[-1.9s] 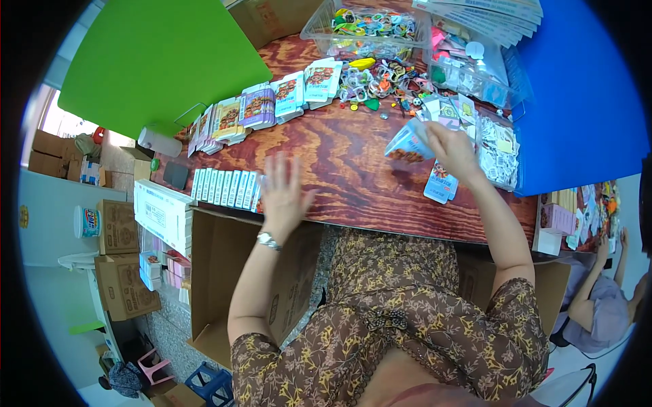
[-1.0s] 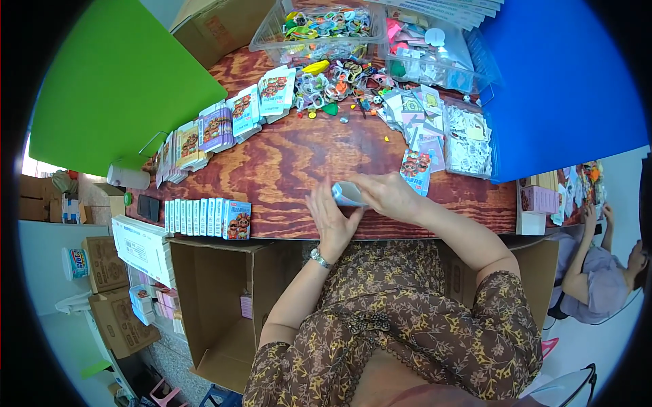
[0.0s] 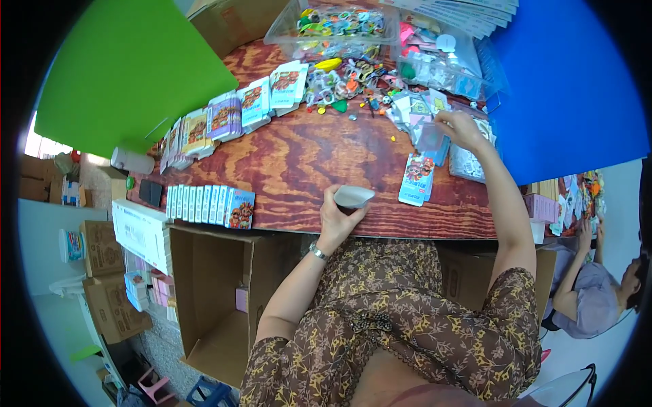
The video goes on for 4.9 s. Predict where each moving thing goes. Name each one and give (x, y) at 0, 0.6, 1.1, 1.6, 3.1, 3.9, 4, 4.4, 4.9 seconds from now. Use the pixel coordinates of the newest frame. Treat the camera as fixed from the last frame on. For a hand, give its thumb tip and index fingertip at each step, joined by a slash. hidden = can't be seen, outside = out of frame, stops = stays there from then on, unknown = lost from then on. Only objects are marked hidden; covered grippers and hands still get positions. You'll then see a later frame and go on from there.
small blue printed carton: (352, 197) (357, 193) (349, 193) (350, 195) (349, 194) (350, 192) (349, 192) (349, 188) (339, 189)
green plastic toy: (339, 105) (339, 105) (339, 105) (343, 121) (357, 159) (355, 162) (356, 162) (347, 174) (339, 188)
pale pink card packet: (430, 137) (346, 195) hidden hidden hidden hidden hidden hidden hidden
left hand: (368, 206)/(343, 186) (369, 202)/(344, 185) (362, 201)/(335, 183) (364, 202)/(336, 184) (363, 202)/(336, 184) (364, 201)/(336, 182) (363, 201)/(335, 182) (362, 197)/(337, 178) (358, 198)/(337, 177)
right hand: (440, 128)/(440, 121) (380, 189)/(367, 182) (361, 119)/(360, 110) (351, 135)/(355, 131) (361, 126)/(366, 122) (360, 157)/(357, 147) (363, 160)/(361, 148) (359, 170)/(359, 159) (354, 208)/(344, 199)

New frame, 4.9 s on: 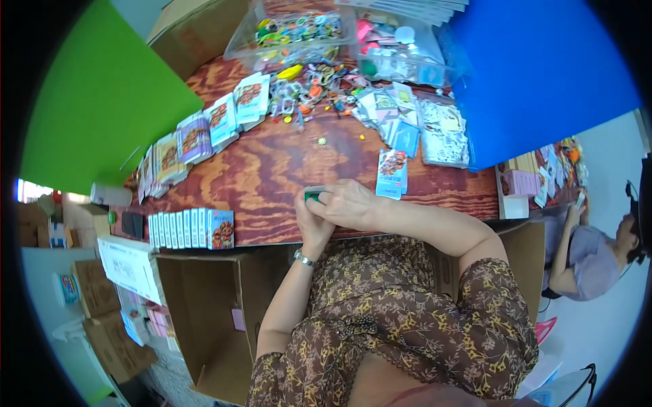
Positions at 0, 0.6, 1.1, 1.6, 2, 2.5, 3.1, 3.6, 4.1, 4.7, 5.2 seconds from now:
small blue printed carton: (315, 196) (316, 203) (316, 201) (317, 201) (318, 200) (320, 198) (319, 199) (321, 196) (323, 195) (322, 190) (325, 188)
small pale yellow paper slip: hidden hidden hidden hidden hidden hidden hidden (445, 137) (434, 132) (380, 160) (325, 190)
right hand: (331, 213)/(321, 206) (448, 126)/(451, 119) (440, 127)/(440, 122) (429, 144)/(430, 136) (429, 146)/(430, 140) (433, 142)/(436, 139) (432, 151)/(432, 147) (440, 142)/(439, 138) (436, 126)/(436, 126) (335, 201)/(324, 197) (343, 194)/(335, 186)

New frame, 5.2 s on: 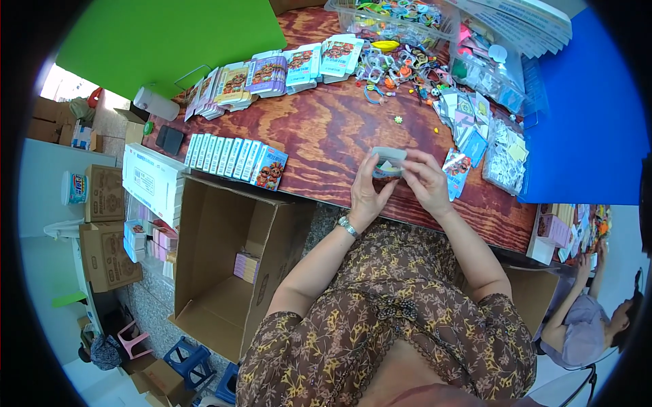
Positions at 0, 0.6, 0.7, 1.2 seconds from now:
left hand: (393, 183)/(373, 155) (377, 182)/(378, 169) (376, 181)/(377, 168) (374, 180)/(370, 167)

